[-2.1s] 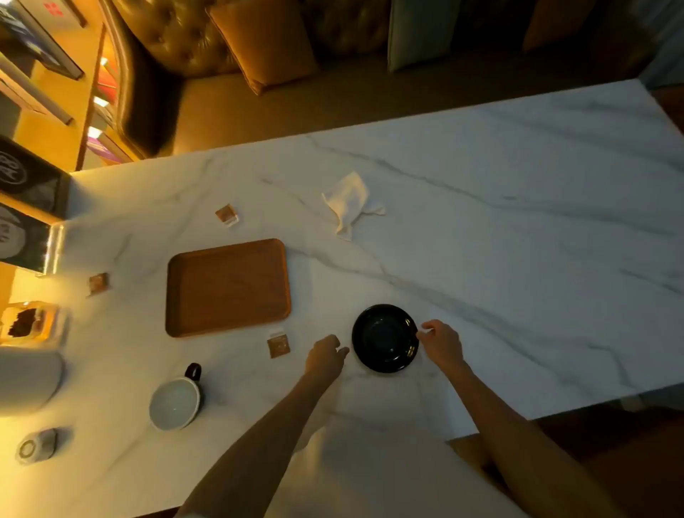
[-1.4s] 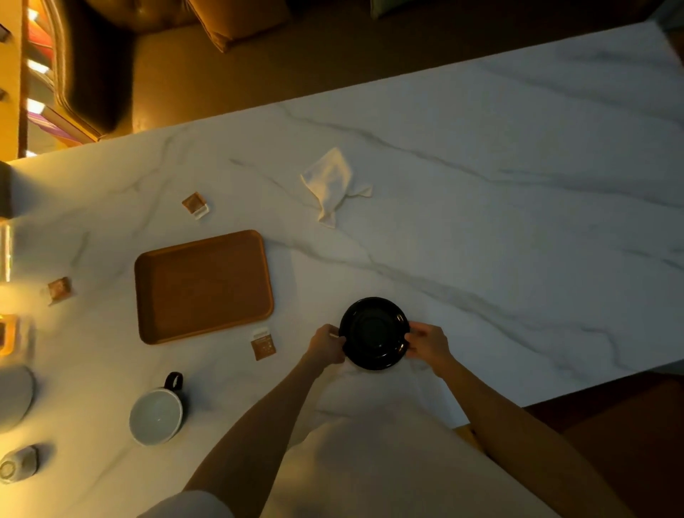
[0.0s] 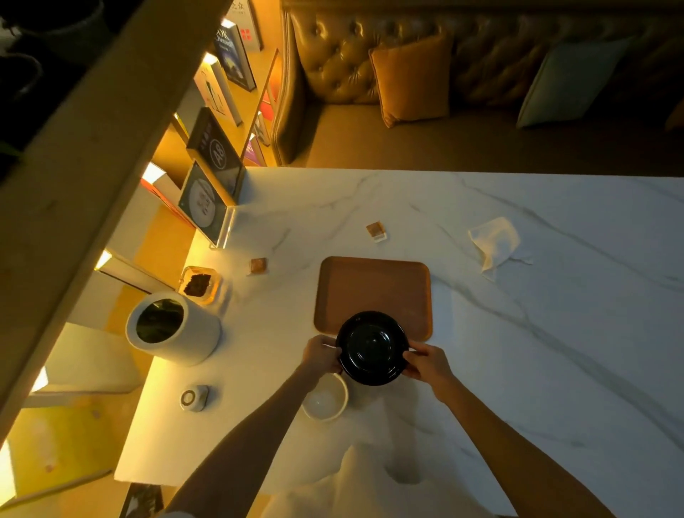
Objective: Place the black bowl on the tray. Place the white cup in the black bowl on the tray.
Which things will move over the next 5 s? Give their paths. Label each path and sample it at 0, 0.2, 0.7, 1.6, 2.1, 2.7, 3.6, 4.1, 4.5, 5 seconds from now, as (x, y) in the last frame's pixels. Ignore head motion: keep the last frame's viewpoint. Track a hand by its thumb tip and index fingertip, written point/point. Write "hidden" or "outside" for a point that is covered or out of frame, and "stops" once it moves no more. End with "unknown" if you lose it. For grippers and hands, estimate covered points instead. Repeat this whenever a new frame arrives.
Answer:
black bowl: (372, 348) (355, 325) (343, 292) stops
left hand: (340, 354)/(340, 349) (324, 332)/(321, 326) (316, 295)/(314, 291) (319, 298)/(316, 295) (317, 300)/(316, 297) (316, 301)/(314, 300) (290, 345)/(292, 344) (278, 400)/(284, 395) (284, 398)/(293, 395) (303, 389)/(304, 376)
right hand: (405, 358)/(404, 343) (386, 333)/(384, 321) (369, 298)/(371, 291) (373, 294)/(373, 293) (373, 295)/(374, 295) (372, 296)/(373, 294) (377, 349)/(376, 352) (376, 393)/(375, 387) (361, 400)/(362, 392) (334, 411)/(339, 399)

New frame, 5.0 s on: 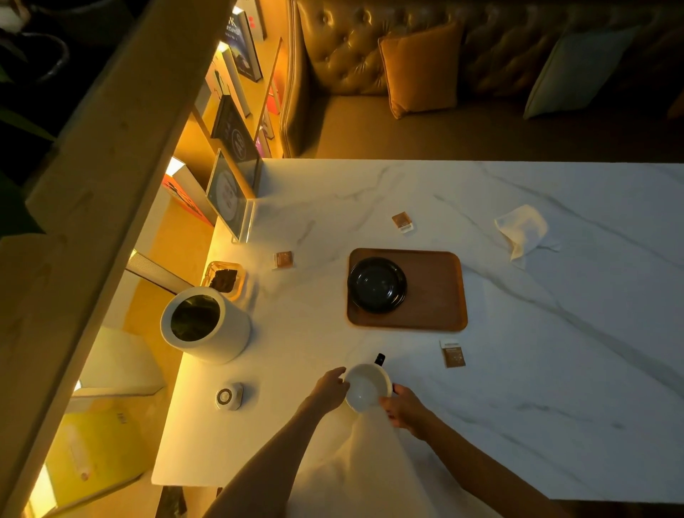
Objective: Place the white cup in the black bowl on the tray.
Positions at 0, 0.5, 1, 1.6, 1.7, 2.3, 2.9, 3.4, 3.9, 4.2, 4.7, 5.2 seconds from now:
white cup with black handle: (367, 388) (367, 388) (380, 333) (379, 282) stops
left hand: (347, 382)/(343, 369) (348, 400)/(352, 385) (366, 341)/(362, 328) (365, 290)/(360, 283) (365, 289)/(360, 282) (368, 283)/(356, 273) (367, 282)/(363, 274) (368, 283)/(362, 274) (368, 283)/(361, 275) (368, 283)/(361, 274) (349, 293)/(341, 288) (350, 343)/(338, 338)
right hand: (379, 403)/(381, 391) (381, 397)/(381, 383) (396, 338)/(395, 326) (396, 281)/(393, 276) (396, 280)/(393, 276) (392, 270)/(390, 273) (396, 270)/(390, 279) (397, 270)/(391, 281) (399, 268)/(391, 280) (398, 269)/(391, 280) (411, 288)/(413, 285) (438, 347)/(445, 333)

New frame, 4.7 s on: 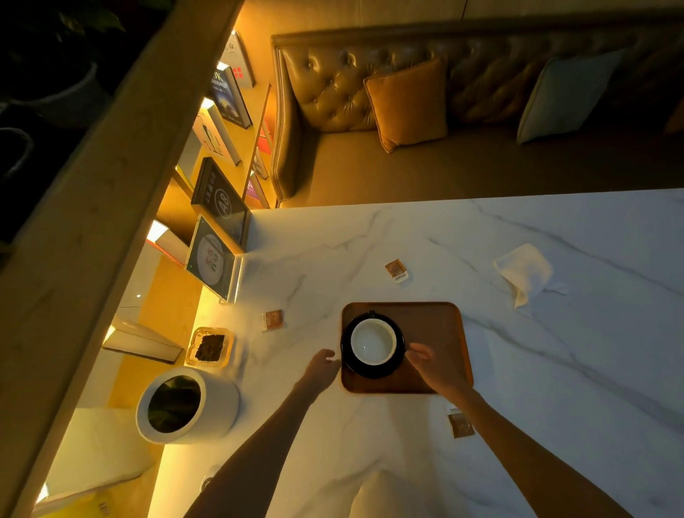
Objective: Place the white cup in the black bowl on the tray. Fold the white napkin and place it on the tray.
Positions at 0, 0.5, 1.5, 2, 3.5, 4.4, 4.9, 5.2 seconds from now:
white napkin: (526, 271) (526, 271) (526, 271) (526, 271) (655, 217) outside outside outside
left hand: (340, 361)/(333, 353) (342, 423)/(331, 414) (469, 388)/(471, 400) (531, 301)/(513, 300) outside outside outside outside
right hand: (407, 353)/(409, 346) (440, 425)/(447, 404) (568, 412)/(565, 404) (575, 297)/(573, 294) outside outside outside outside

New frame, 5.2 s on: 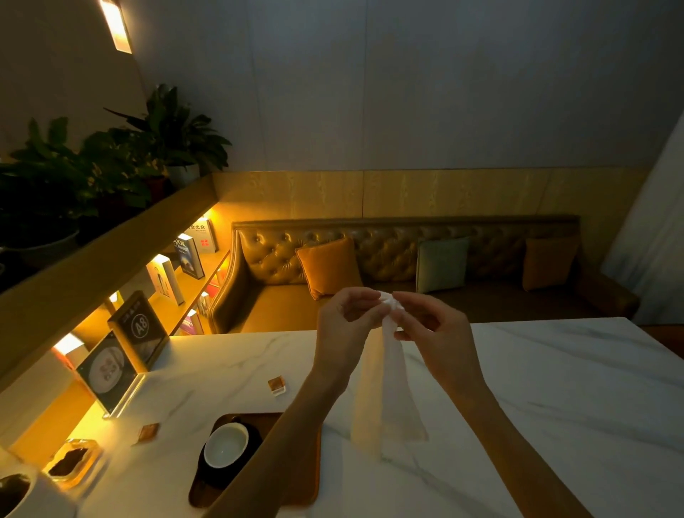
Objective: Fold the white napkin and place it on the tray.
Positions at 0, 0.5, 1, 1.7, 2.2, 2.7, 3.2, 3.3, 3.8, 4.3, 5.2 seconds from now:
white napkin: (386, 374) (377, 358) (385, 382) (410, 377) (413, 368) (425, 371) (430, 337) (423, 320) (412, 314) (397, 344) (382, 345)
left hand: (385, 304)/(378, 290) (383, 311)/(374, 295) (382, 308)/(371, 288) (407, 347)/(399, 333) (399, 349)/(399, 335) (406, 382)/(396, 370) (367, 351)/(366, 350) (345, 320)/(350, 318) (329, 286)/(327, 286) (340, 307)/(340, 313) (383, 338)/(398, 332)
right hand: (394, 313)/(395, 292) (393, 324)/(393, 297) (388, 299)/(384, 291) (407, 302)/(396, 287) (403, 306)/(391, 290) (432, 297)/(422, 278) (483, 280)/(479, 259) (492, 276)/(492, 255) (499, 276)/(500, 259) (456, 310)/(459, 298) (391, 334)/(400, 313)

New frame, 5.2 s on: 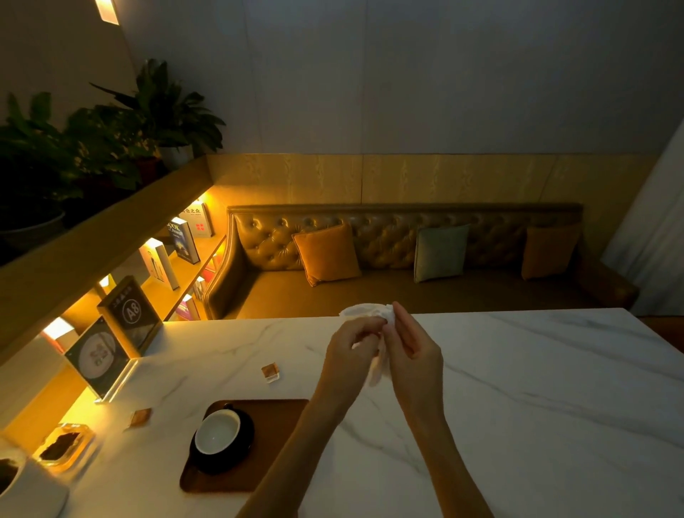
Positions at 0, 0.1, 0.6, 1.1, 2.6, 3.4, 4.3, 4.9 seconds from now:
white napkin: (374, 336) (378, 343) (373, 371) (368, 390) (367, 378) (319, 450) (275, 447) (280, 467)
left hand: (375, 330)/(390, 324) (369, 340)/(388, 326) (337, 352)/(352, 359) (344, 379)/(345, 364) (339, 397)/(336, 359) (281, 435)/(289, 448) (250, 429)/(254, 430) (252, 459)/(252, 454)
right hand: (383, 326)/(393, 304) (380, 329)/(390, 305) (403, 347)/(396, 328) (397, 386)/(399, 339) (409, 393)/(396, 361) (338, 419)/(333, 422) (295, 429)/(296, 429) (304, 441)/(310, 450)

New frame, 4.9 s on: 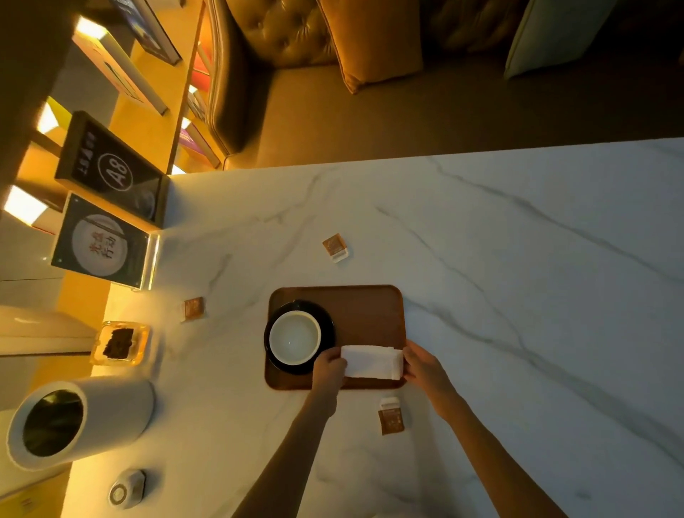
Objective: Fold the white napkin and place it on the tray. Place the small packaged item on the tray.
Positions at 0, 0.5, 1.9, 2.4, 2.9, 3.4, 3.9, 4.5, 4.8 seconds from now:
small brown and white packet: (391, 417) (391, 417) (391, 417) (391, 417) (385, 426) (348, 437) (255, 461) (161, 382) (164, 343)
left hand: (342, 363)/(337, 350) (352, 376)/(342, 355) (338, 377)/(334, 364) (367, 422)/(365, 413) (381, 423)/(374, 415) (342, 449)/(345, 426) (265, 476)/(272, 461) (152, 377)/(158, 369) (163, 345)/(166, 336)
right hand: (403, 346)/(404, 345) (394, 366)/(399, 353) (407, 366)/(404, 360) (414, 406)/(407, 416) (395, 421)/(395, 414) (357, 435)/(355, 428) (262, 465)/(265, 447) (179, 356)/(182, 350) (188, 302)/(197, 300)

